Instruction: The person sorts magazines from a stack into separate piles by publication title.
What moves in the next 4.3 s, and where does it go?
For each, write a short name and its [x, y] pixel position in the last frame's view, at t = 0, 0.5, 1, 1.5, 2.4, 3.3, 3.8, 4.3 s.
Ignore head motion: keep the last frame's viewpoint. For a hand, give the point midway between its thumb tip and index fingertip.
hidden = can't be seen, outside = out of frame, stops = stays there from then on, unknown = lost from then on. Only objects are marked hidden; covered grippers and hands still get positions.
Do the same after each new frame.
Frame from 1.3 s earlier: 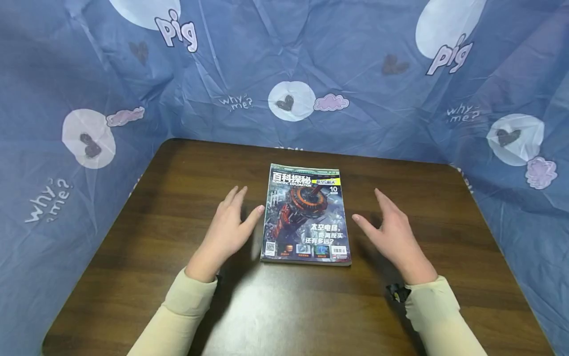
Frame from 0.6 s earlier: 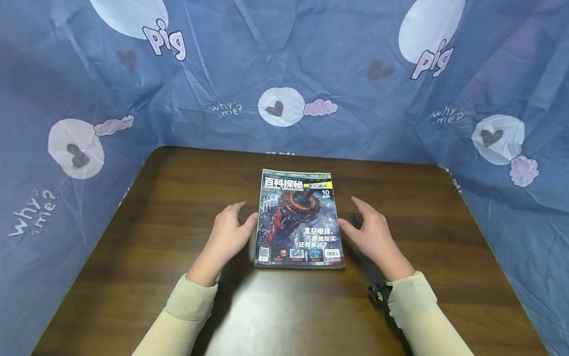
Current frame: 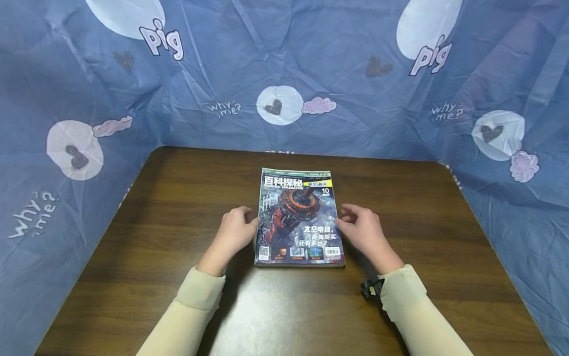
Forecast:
dark sci-fi cover magazine (百科探秘): [299, 216] [299, 216] [299, 216] [299, 216] [300, 213] [293, 201] [273, 196] [246, 194]
left hand: [254, 212] [257, 214] [260, 217] [261, 214] [265, 215] [255, 206] [236, 203] [212, 200]
right hand: [334, 211] [331, 215] [329, 218] [329, 218] [329, 218] [318, 211] [301, 202] [277, 195]

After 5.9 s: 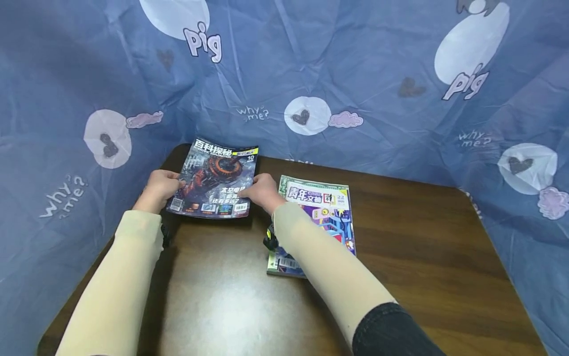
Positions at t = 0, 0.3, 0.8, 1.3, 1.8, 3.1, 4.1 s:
left hand: [187, 182] [185, 180] [185, 183] [186, 184] [184, 189] [246, 167] [270, 187]
right hand: [243, 192] [241, 192] [242, 194] [242, 195] [242, 195] [266, 174] [333, 192]

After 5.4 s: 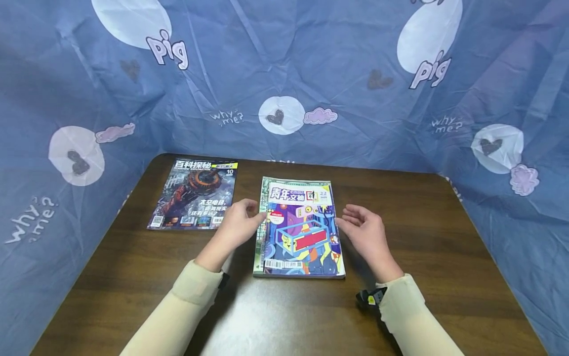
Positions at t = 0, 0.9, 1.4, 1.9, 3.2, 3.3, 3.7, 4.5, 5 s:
purple illustrated magazine (青年文摘): [302, 226] [302, 226] [302, 227] [305, 227] [302, 223] [301, 221] [294, 221] [262, 243] [226, 265]
left hand: [260, 207] [267, 209] [269, 210] [272, 208] [271, 196] [270, 195] [263, 196] [236, 207] [208, 223]
right hand: [335, 211] [331, 219] [330, 221] [330, 221] [328, 220] [327, 220] [320, 228] [293, 249] [264, 274]

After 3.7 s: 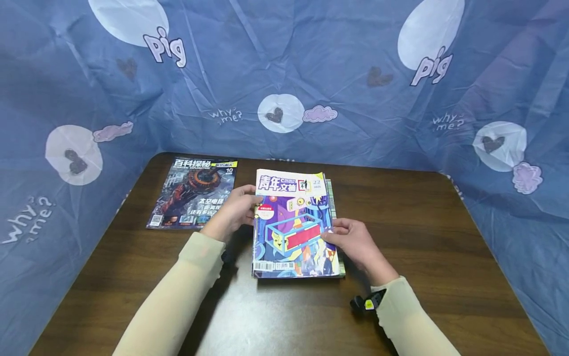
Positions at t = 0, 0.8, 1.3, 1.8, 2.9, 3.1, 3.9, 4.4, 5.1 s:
purple illustrated magazine (青年文摘): [293, 221] [262, 242] [225, 264] [204, 283] [195, 290] stops
left hand: [263, 195] [235, 206] [207, 222] [188, 243] [183, 250] [183, 250] [183, 234] [214, 216] [244, 201]
right hand: [320, 227] [292, 248] [263, 273] [242, 293] [231, 297] [231, 297] [239, 289] [254, 262] [294, 224]

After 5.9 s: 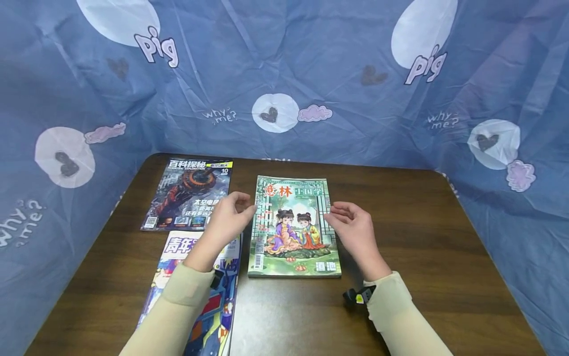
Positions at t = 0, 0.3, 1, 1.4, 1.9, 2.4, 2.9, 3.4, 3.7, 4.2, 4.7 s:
left hand: [252, 201] [252, 203] [251, 209] [253, 211] [256, 216] [256, 217] [256, 215] [258, 214] [259, 213] [262, 211] [264, 210]
right hand: [323, 208] [330, 209] [330, 213] [330, 214] [328, 215] [325, 219] stops

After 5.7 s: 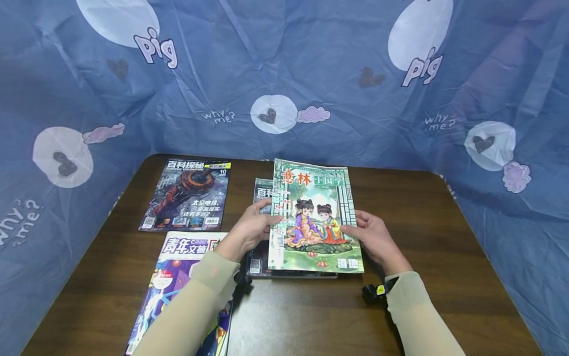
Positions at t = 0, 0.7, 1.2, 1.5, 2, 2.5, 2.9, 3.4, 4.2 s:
green magazine with two cartoon girls (意林): [314, 216] [334, 214] [352, 214] [360, 212] [379, 209] [391, 208] [396, 207] stops
left hand: [277, 206] [296, 204] [312, 201] [320, 199] [337, 198] [350, 200] [355, 208] [356, 212] [356, 216]
right hand: [339, 216] [356, 216] [372, 214] [381, 213] [397, 210] [408, 207] [411, 205] stops

